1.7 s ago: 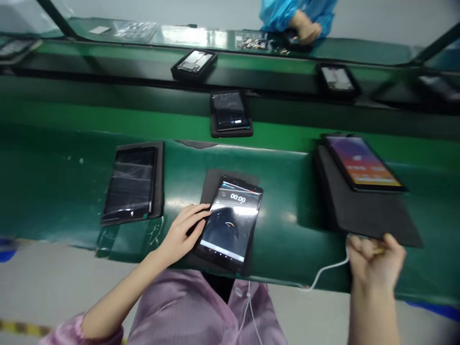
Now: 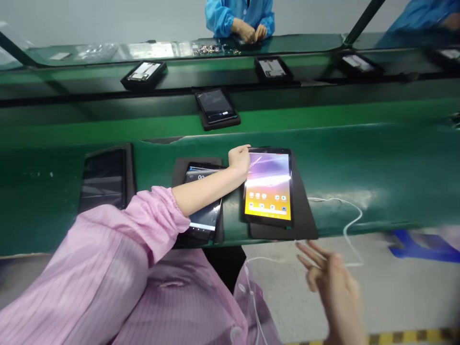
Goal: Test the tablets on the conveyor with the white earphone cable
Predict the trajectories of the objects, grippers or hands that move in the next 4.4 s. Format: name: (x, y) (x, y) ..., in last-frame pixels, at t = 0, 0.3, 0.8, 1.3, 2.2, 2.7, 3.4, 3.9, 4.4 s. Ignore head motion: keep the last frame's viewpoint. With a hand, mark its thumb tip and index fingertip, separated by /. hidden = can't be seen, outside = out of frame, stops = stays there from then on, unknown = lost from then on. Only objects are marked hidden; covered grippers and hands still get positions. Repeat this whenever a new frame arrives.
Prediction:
black tablet with dark foam pad: (216, 106) (216, 106) (216, 106) (216, 106) (216, 106) (216, 106) (259, 94) (256, 86) (196, 167)
white earphone cable: (349, 227) (346, 231) (341, 240) (335, 249) (316, 233) (323, 220) (302, 145) (292, 109) (295, 216)

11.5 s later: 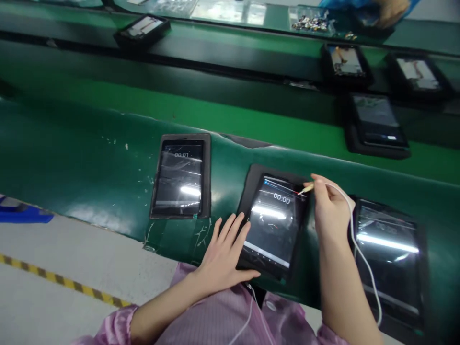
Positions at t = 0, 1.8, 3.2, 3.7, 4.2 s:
black tablet: (274, 225) (274, 225) (315, 275) (324, 289) (325, 286)
white earphone cable: (356, 244) (433, 274) hidden hidden hidden
left hand: (257, 270)/(250, 222) (243, 234)/(249, 207) (249, 233)/(265, 238) (253, 253)/(269, 250) (270, 234)/(276, 241)
right hand: (316, 176)/(310, 177) (352, 172)/(320, 181) unknown

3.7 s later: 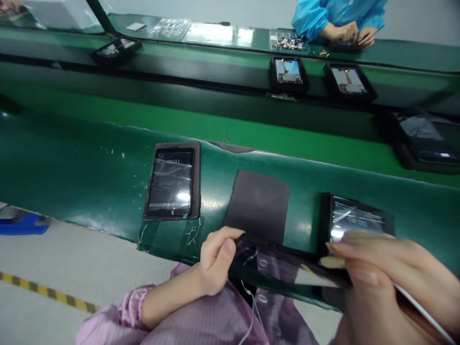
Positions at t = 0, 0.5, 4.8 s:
black tablet: (284, 268) (284, 264) (266, 228)
left hand: (226, 241)/(246, 241) (239, 224)/(251, 233) (231, 252)/(239, 245)

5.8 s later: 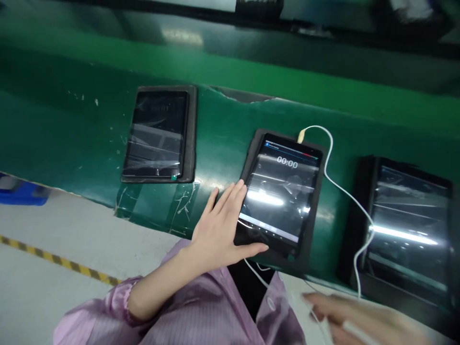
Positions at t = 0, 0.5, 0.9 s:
white earphone cable: (345, 198) (355, 207) (331, 171)
left hand: (268, 244)/(247, 182) (269, 250)/(252, 187) (251, 207)/(254, 187)

